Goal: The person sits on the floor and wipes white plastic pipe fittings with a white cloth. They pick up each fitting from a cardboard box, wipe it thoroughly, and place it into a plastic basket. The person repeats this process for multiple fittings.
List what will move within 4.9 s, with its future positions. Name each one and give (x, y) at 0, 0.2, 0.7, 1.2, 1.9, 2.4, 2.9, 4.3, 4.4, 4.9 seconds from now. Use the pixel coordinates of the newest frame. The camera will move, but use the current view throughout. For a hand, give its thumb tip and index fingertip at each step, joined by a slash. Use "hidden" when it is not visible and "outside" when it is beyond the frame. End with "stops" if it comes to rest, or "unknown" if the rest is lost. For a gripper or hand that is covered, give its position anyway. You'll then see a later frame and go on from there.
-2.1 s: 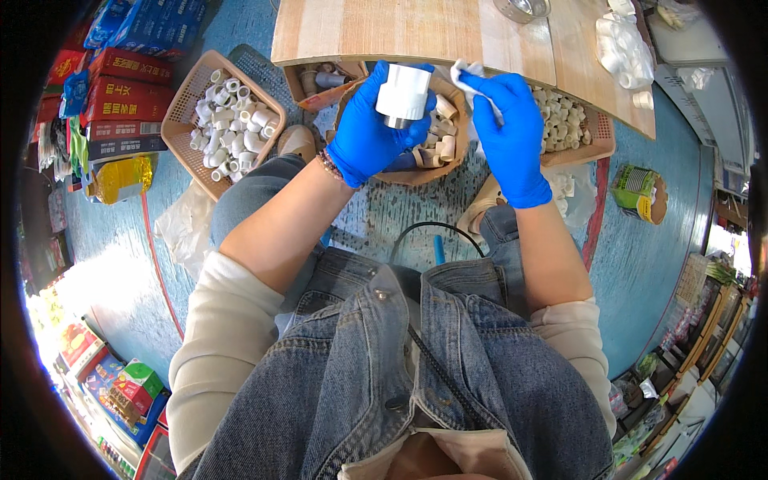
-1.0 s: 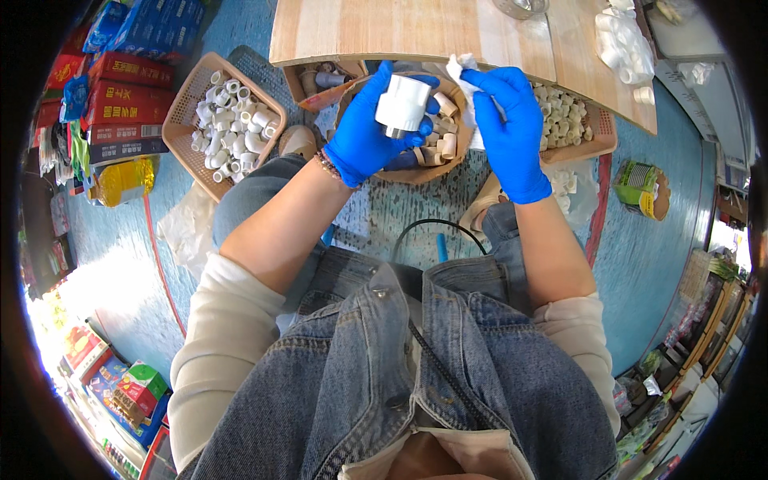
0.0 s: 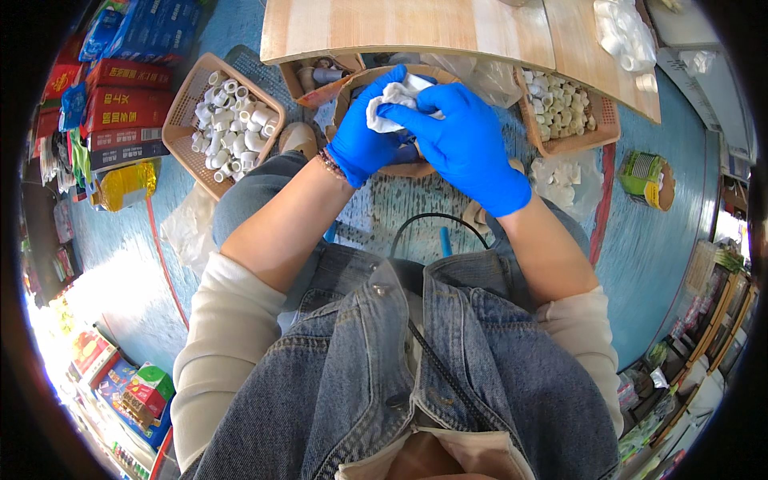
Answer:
white cloth: (390, 106) (421, 97) (415, 102) (396, 84) (424, 108) (409, 108) (402, 107) (403, 105) (423, 119) (406, 111)
white straight pipe fitting with metal thread: (415, 89) (380, 87) (404, 108) (405, 112) (401, 100) (396, 110) (397, 119) (390, 97) (389, 96) (396, 102)
left hand: (417, 100)/(426, 85) (357, 57)/(405, 62) (388, 62)/(428, 74) (408, 84)/(427, 77) (375, 59)/(412, 68) (359, 51)/(424, 70) (372, 60)/(412, 74) (368, 56)/(405, 70) (358, 55)/(396, 70) (372, 68)/(395, 66)
right hand: (420, 129)/(402, 110) (435, 106)/(421, 92) (449, 107)/(425, 91) (440, 113)/(425, 79) (445, 112)/(426, 100) (440, 118)/(425, 86) (427, 122)/(412, 96) (433, 128)/(419, 112) (439, 121)/(425, 108) (444, 116)/(415, 90)

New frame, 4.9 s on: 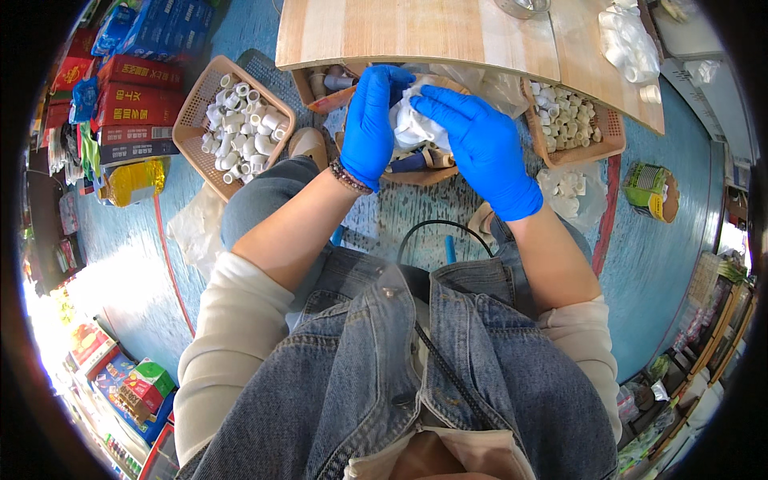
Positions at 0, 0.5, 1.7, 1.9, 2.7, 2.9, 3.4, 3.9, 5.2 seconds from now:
white cloth: (415, 120) (448, 118) (461, 104) (452, 105) (418, 342) (418, 350) (372, 252) (498, 97) (439, 164)
white straight pipe fitting with metal thread: (405, 111) (411, 117) (437, 123) (422, 110) (396, 235) (386, 283) (369, 191) (405, 115) (418, 159)
left hand: (383, 78)/(406, 76) (383, 67)/(419, 81) (456, 139)/(441, 77) (437, 129)/(424, 71) (420, 294)/(406, 217) (427, 309)/(387, 249) (396, 225)/(385, 149) (398, 140)/(402, 101) (390, 123)/(436, 122)
right hand: (452, 126)/(424, 100) (463, 108)/(441, 81) (458, 101)/(439, 93) (461, 96)/(446, 78) (453, 331)/(432, 357) (458, 341)/(436, 369) (408, 261)/(367, 239) (518, 92)/(504, 73) (451, 179)/(428, 120)

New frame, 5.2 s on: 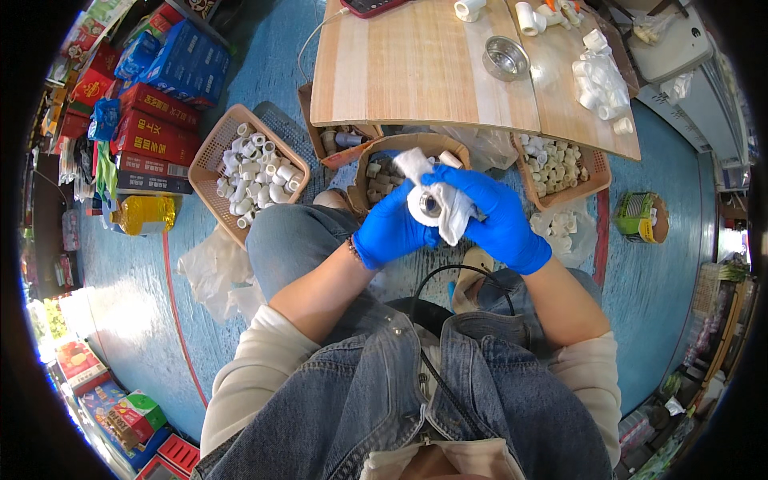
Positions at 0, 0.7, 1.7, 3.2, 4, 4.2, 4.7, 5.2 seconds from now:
white cloth: (446, 204) (459, 189) (452, 189) (625, 217) (478, 160) (442, 180) (474, 165) (525, 137)
white straight pipe fitting with metal thread: (427, 204) (420, 161) (398, 171) hidden hidden hidden hidden hidden
white elbow pipe fitting with mounting tabs: hidden hidden hidden hidden (451, 192) (446, 179) (435, 151) (459, 157)
left hand: (405, 175)/(441, 174) (415, 182)/(419, 163) (377, 170)/(379, 151) (419, 167)/(417, 157) (439, 217)/(442, 172) (442, 210)/(440, 170) (434, 169)/(420, 143) (439, 157)/(450, 160)
right hand: (455, 217)/(439, 170) (469, 172)/(459, 152) (466, 173)/(457, 150) (647, 222)/(639, 205) (494, 192)/(484, 148) (442, 211)/(446, 152) (483, 170)/(475, 149) (552, 154)/(553, 120)

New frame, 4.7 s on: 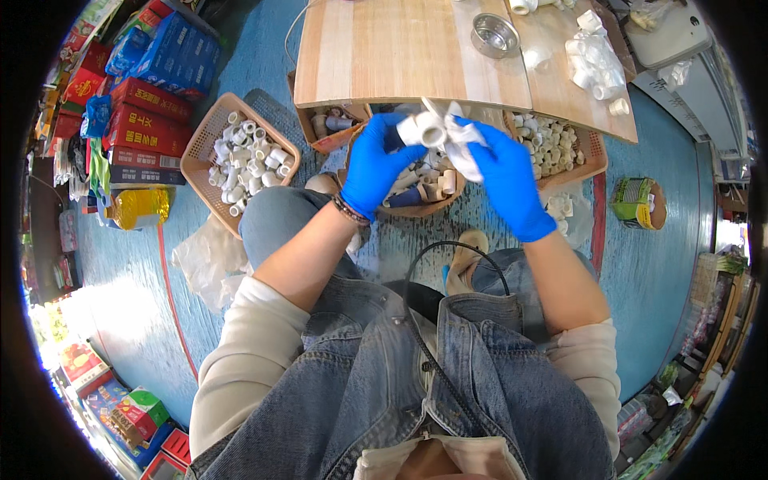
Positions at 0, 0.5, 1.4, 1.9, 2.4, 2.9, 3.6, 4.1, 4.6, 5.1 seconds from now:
white cloth: (462, 142) (514, 112) (452, 140) (488, 120) (491, 141) (471, 166) (481, 199) (471, 164) (486, 168) (516, 132)
white elbow pipe fitting with mounting tabs: (422, 130) (448, 135) (405, 103) (433, 114) (470, 133) (451, 160) (462, 187) (456, 158) (460, 169) (421, 117)
left hand: (422, 148)/(407, 122) (427, 135)/(438, 139) (382, 109)/(419, 106) (410, 117)/(450, 125) (445, 148)/(442, 129) (454, 175)/(455, 121) (458, 199)/(484, 167) (461, 190)/(451, 121) (456, 189)/(469, 145) (415, 130)/(413, 97)
right hand: (471, 147)/(463, 126) (543, 129)/(544, 95) (465, 153)/(456, 130) (515, 108)/(495, 85) (498, 113)/(481, 106) (471, 132)/(459, 126) (464, 150)/(450, 149) (469, 138)/(456, 128) (476, 142)/(466, 133) (526, 119)/(512, 99)

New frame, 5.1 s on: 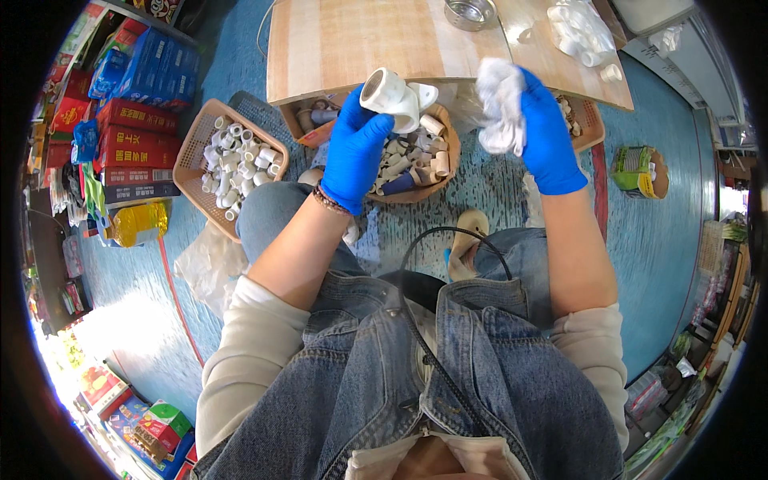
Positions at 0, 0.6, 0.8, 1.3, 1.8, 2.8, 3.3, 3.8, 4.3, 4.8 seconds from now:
white cloth: (500, 106) (454, 158) (437, 153) (434, 148) (435, 157) (418, 146) (457, 139) (446, 122) (498, 103) (481, 103)
white elbow pipe fitting with mounting tabs: (396, 100) (425, 151) (417, 145) (423, 152) (423, 161) (402, 152) (444, 143) (425, 127) (413, 110) (408, 129)
left hand: (390, 114)/(387, 80) (399, 111)/(449, 127) (393, 109)/(446, 124) (405, 114)/(454, 121) (397, 115)/(444, 128) (437, 170)/(445, 137) (446, 167)/(433, 103) (407, 124)/(419, 104) (374, 104)/(411, 94) (428, 150)/(431, 114)
right hand: (509, 91)/(493, 72) (445, 158)/(415, 114) (441, 151)/(417, 119) (445, 140)/(424, 121) (432, 151)/(421, 134) (418, 163)/(407, 115) (449, 113)/(436, 107) (444, 132)/(442, 85) (505, 85)/(486, 68) (484, 106)/(484, 76)

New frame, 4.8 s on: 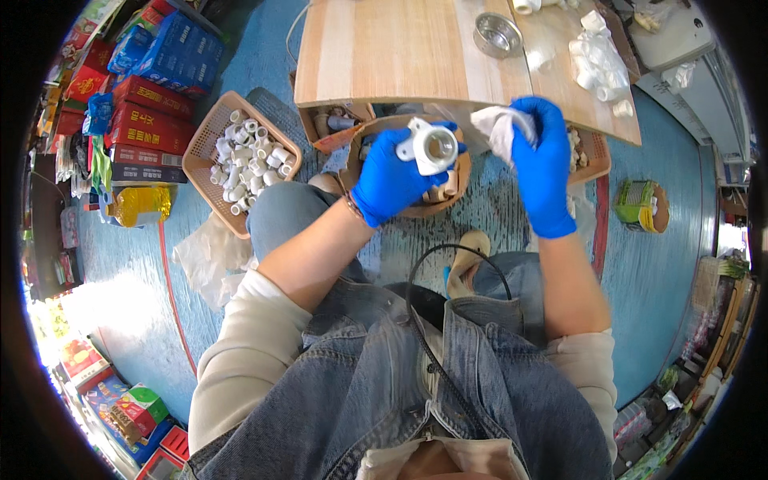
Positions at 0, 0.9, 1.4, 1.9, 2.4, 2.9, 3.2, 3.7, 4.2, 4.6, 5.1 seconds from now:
white cloth: (502, 130) (453, 154) (462, 196) (469, 179) (466, 197) (500, 145) (447, 160) (437, 195) (444, 162) (429, 190) (437, 216)
white elbow pipe fitting with mounting tabs: (430, 146) (424, 152) (426, 153) (444, 169) (440, 181) (384, 124) (406, 130) (424, 138) (427, 142) (427, 139) (415, 157)
left hand: (446, 169)/(453, 134) (410, 123)/(433, 123) (425, 163)/(430, 112) (449, 167)/(448, 128) (450, 206)/(451, 165) (351, 89)/(402, 93) (380, 101)/(412, 104) (438, 153)/(424, 115) (434, 136)/(433, 127) (437, 143)/(428, 121) (435, 186)/(427, 126)
right hand: (504, 132)/(508, 104) (446, 178)/(433, 153) (447, 180)/(429, 161) (461, 187)/(459, 162) (464, 209)/(452, 189) (508, 138)/(494, 120) (456, 180)/(440, 144) (434, 191)/(425, 172) (447, 182)/(441, 172) (433, 189)/(423, 176) (436, 197)/(422, 179)

